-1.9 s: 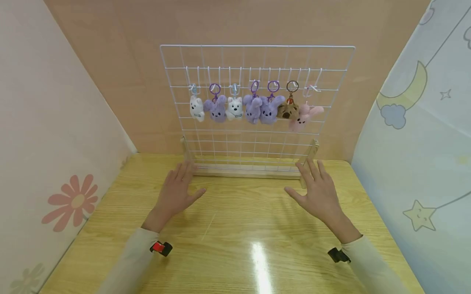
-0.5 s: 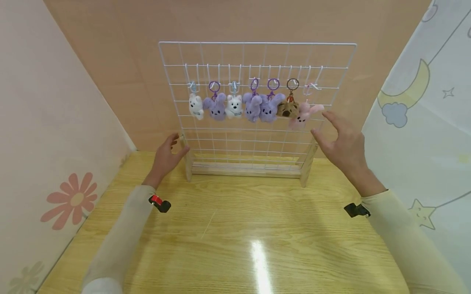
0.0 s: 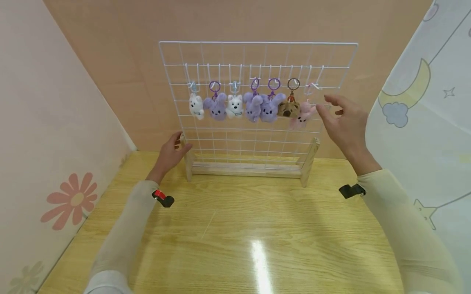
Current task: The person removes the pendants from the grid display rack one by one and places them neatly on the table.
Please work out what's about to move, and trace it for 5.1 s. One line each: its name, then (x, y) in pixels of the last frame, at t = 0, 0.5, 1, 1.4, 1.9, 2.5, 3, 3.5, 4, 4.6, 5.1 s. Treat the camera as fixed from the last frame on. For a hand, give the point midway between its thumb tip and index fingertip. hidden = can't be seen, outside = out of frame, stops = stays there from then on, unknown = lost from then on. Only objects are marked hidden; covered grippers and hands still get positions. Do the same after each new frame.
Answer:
pink plush bunny pendant: (303, 115) (303, 115) (303, 115) (303, 115) (308, 116) (310, 122) (317, 130) (318, 147) (319, 165) (319, 181) (318, 195)
right hand: (326, 98) (320, 89) (319, 87) (320, 87) (325, 84) (332, 87) (337, 96) (336, 119) (337, 141) (337, 164) (336, 180)

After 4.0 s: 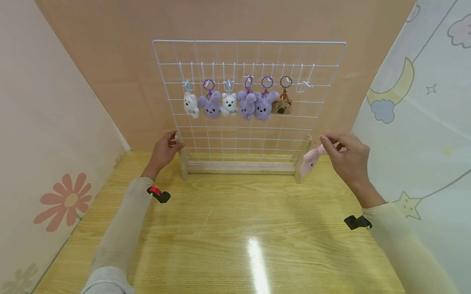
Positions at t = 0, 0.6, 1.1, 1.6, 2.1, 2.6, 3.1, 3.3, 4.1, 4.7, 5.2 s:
pink plush bunny pendant: (311, 160) (312, 176) (311, 190) (310, 200) (307, 205) (304, 203) (300, 203) (299, 202) (295, 201) stops
right hand: (328, 137) (328, 159) (328, 174) (327, 188) (322, 191) (315, 186) (310, 185) (308, 185) (301, 185) (302, 186) (308, 170)

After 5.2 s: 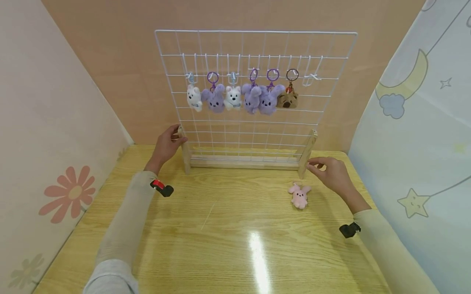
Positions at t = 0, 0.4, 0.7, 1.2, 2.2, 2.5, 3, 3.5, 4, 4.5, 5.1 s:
brown plush capybara pendant: (288, 100) (288, 100) (288, 100) (288, 100) (288, 100) (287, 99) (286, 99) (287, 99) (289, 101) (291, 108) (294, 132)
right hand: (313, 166) (318, 145) (317, 130) (313, 104) (302, 80) (300, 78) (298, 77) (300, 76) (303, 78) (308, 84) (310, 111)

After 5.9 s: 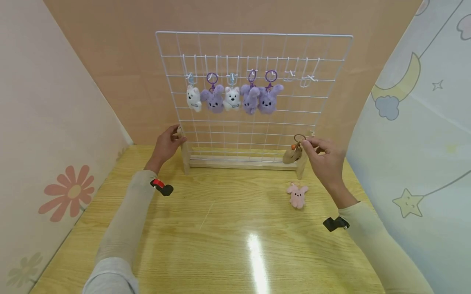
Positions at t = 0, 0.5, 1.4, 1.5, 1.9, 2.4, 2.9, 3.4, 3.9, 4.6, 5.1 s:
brown plush capybara pendant: (292, 154) (289, 167) (285, 187) (284, 188) (283, 195) (280, 203) (280, 202) (279, 197) (277, 193) stops
right hand: (308, 141) (305, 156) (299, 179) (299, 181) (297, 187) (293, 195) (291, 193) (288, 186) (285, 183) (282, 185) (285, 175)

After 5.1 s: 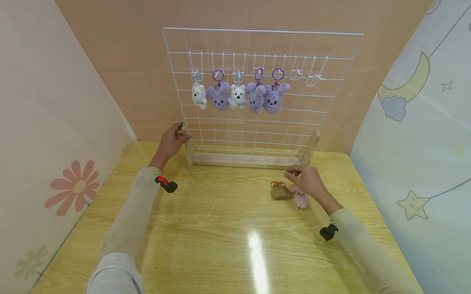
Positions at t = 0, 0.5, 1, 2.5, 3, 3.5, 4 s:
right hand: (289, 174) (293, 147) (298, 112) (284, 76) (285, 75) (287, 76) (291, 78)

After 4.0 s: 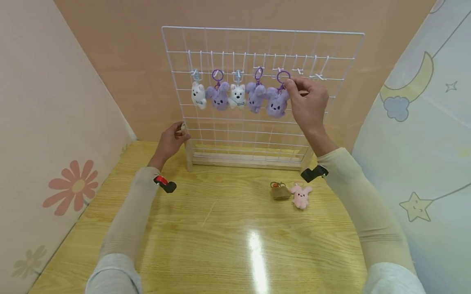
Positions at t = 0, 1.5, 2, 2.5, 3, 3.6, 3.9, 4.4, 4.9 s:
purple plush bunny pendant: (277, 103) (271, 153) (267, 168) (268, 180) (265, 191) (264, 201) (264, 200) (263, 197) (264, 195)
right hand: (291, 78) (284, 138) (279, 156) (279, 169) (275, 181) (272, 191) (271, 189) (271, 184) (270, 183)

